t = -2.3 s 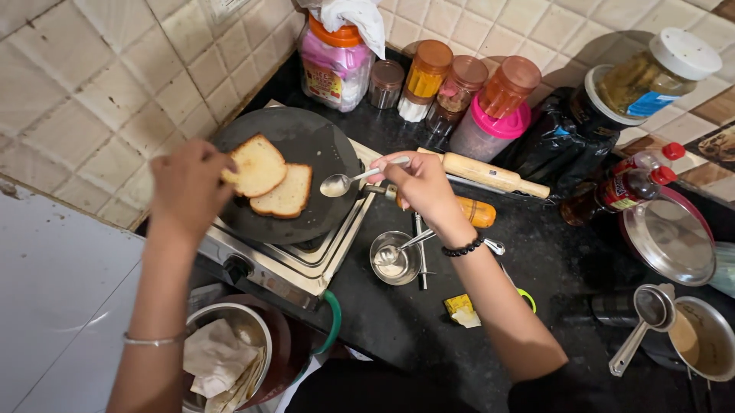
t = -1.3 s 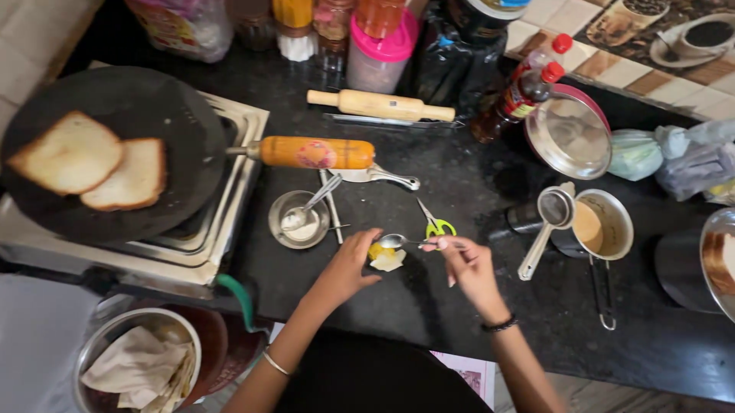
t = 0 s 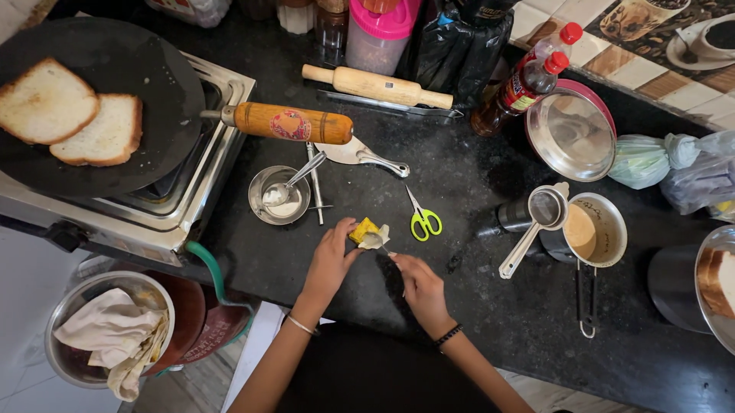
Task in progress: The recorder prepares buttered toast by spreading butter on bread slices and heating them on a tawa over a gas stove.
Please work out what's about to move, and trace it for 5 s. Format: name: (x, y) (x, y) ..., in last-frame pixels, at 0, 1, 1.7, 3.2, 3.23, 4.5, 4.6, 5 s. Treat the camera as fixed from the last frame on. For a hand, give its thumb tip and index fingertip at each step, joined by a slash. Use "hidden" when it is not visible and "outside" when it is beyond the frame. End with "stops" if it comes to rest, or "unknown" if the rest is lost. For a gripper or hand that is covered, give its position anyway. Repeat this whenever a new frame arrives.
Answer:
small steel spoon: (381, 247) (403, 243) (395, 216) (156, 80) (154, 80) (156, 67) stops
bread slice with rounded top: (45, 102) (45, 102) (45, 102) (50, 101) (50, 104) (90, 159) (94, 157) (68, 174)
bread slice with notched crust: (102, 132) (102, 132) (102, 132) (89, 125) (86, 127) hidden hidden (49, 145)
left hand: (362, 251)/(352, 220) (366, 252)/(363, 221) (347, 262)/(342, 233) (72, 148)/(70, 140) (62, 146)/(60, 137) (90, 211)/(76, 183) (98, 212)/(84, 186) (109, 251)/(83, 197)
right hand: (401, 269)/(394, 256) (430, 243)/(417, 244) (448, 222)/(429, 221) (206, 52)/(193, 60) (204, 52)/(190, 59) (190, 39)/(181, 47) stops

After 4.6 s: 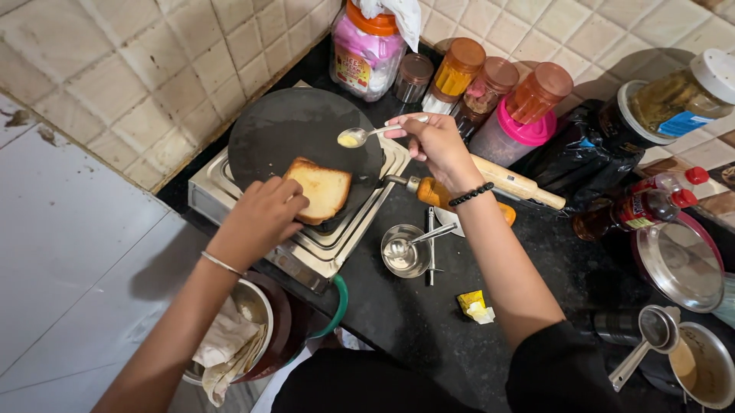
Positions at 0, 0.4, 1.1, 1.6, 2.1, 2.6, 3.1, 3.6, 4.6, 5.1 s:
small steel spoon: (367, 133) (366, 136) (352, 134) (347, 131) (346, 131) (335, 137) (353, 139) (358, 141) (333, 146) (344, 149)
bread slice with rounded top: (318, 190) (318, 203) (318, 198) (310, 204) (234, 156) stops
bread slice with notched crust: hidden (296, 176) (296, 176) (314, 199) (269, 178) stops
left hand: (298, 230)/(301, 209) (309, 266)/(310, 220) (306, 246)/(307, 211) (304, 222)/(295, 202) (238, 155)/(202, 133) (222, 181)/(194, 160) (206, 189)/(189, 168) (251, 244)/(239, 258) (279, 209)/(251, 184) (292, 224)/(265, 194)
right hand: (403, 121)/(391, 124) (403, 125)/(390, 126) (386, 120)/(374, 124) (379, 116)/(367, 122) (372, 114)/(362, 122) (356, 127)/(350, 128) (372, 128)/(364, 132) (380, 123)/(375, 128) (351, 126)/(348, 135) (371, 128)/(362, 133)

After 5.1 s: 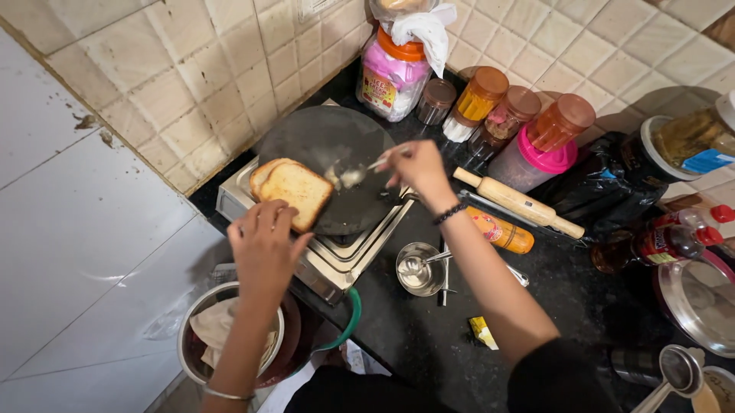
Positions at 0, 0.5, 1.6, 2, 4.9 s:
small steel spoon: (367, 169) (390, 148) (371, 150) (370, 153) (378, 100)
bread slice with notched crust: (295, 195) (300, 174) (358, 172) stops
black stove knob: hidden hidden (276, 246) (274, 251) (260, 278)
left hand: (313, 237)/(291, 206) (293, 206)/(289, 195) (253, 212)/(246, 197) (270, 250)/(260, 261) (261, 212)/(264, 224)
right hand: (396, 150)/(386, 154) (418, 138)/(406, 139) (394, 139)/(385, 143) (392, 142)/(385, 146) (434, 89)/(429, 95)

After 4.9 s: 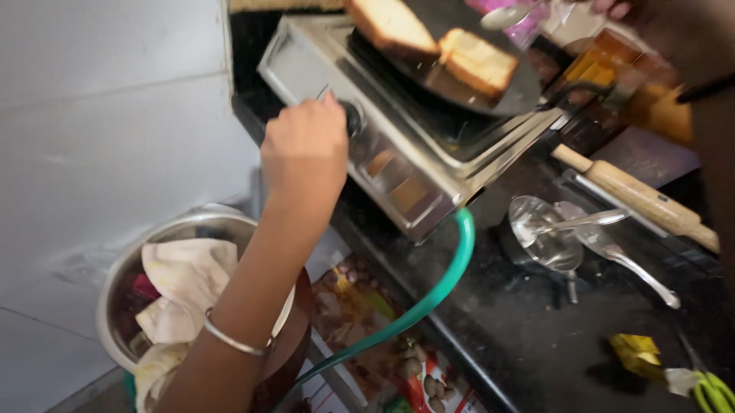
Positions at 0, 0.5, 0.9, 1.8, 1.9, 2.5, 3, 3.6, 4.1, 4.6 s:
small steel spoon: (517, 13) outside (527, 84) (517, 94) (519, 93) (537, 78) outside outside outside outside
bread slice with rounded top: (390, 25) (390, 25) (390, 25) (373, 42) (379, 49) (382, 95) stops
yellow butter packet: (643, 359) (643, 359) (643, 359) (643, 359) (643, 359) (643, 359) (643, 359) outside outside outside
black stove knob: (348, 118) (343, 185) stops
left hand: (330, 98)/(321, 134) outside outside (505, 14)/outside (496, 20)/outside (392, 22)/outside (631, 49)/outside outside outside/(721, 411) outside
right hand: outside outside (571, 50)/(553, 63) (563, 73)/(547, 83) (562, 76)/(548, 84) (578, 56)/(560, 69) outside outside outside outside

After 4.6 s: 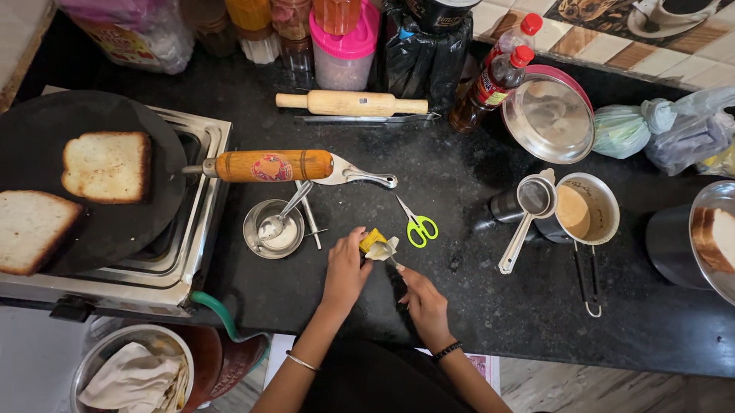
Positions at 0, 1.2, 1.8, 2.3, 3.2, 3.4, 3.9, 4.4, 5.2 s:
small steel spoon: (388, 258) (406, 249) (261, 210) (87, 187) (134, 77) (102, 132) (90, 201) (102, 199) (79, 206)
bread slice with rounded top: (32, 231) (32, 231) (32, 231) (32, 231) (32, 231) (32, 231) (28, 229) outside (20, 247)
bread slice with notched crust: (107, 166) (107, 166) (107, 166) (107, 166) (105, 133) (92, 137) stops
yellow butter packet: (376, 243) (376, 245) (347, 249) stops
left hand: (370, 260)/(363, 228) (367, 260)/(361, 225) (133, 280)/(111, 264) outside (84, 152)/(53, 129) outside outside outside (7, 284)/outside
right hand: (411, 284)/(403, 270) (441, 252)/(428, 250) (320, 203)/(301, 201) (131, 167)/(121, 171) (191, 73)/(178, 74) (153, 118)/(138, 116) (118, 189)/(118, 189) (124, 183)/(123, 187) (98, 186)/(101, 191)

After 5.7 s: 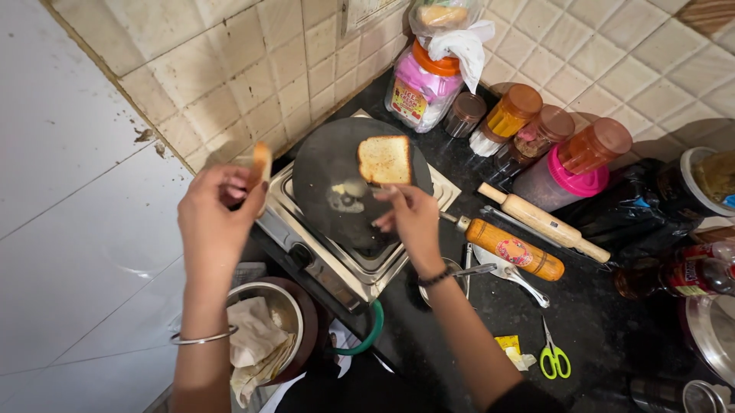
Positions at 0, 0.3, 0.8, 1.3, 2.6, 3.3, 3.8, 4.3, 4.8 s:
small steel spoon: (370, 194) (369, 186) (363, 203) (386, 195) (399, 193) (386, 204) (373, 193) (395, 201) (387, 208)
bread slice with rounded top: (261, 164) (287, 176) (305, 161) (338, 165) (353, 211) (358, 207) stops
left hand: (260, 186)/(246, 176) (270, 179)/(260, 167) (294, 163)/(287, 152) (323, 165)/(320, 155) (347, 218)/(338, 188) (331, 197)/(329, 167) (317, 207)/(329, 178) (329, 200)/(344, 171) (324, 201)/(341, 170)
right hand: (391, 188)/(382, 186) (392, 181)/(382, 176) (395, 201)/(383, 197) (414, 198)/(400, 195) (417, 198)/(409, 197) (416, 204)/(404, 203) (403, 190)/(392, 191) (425, 204)/(414, 203) (419, 204)/(406, 205)

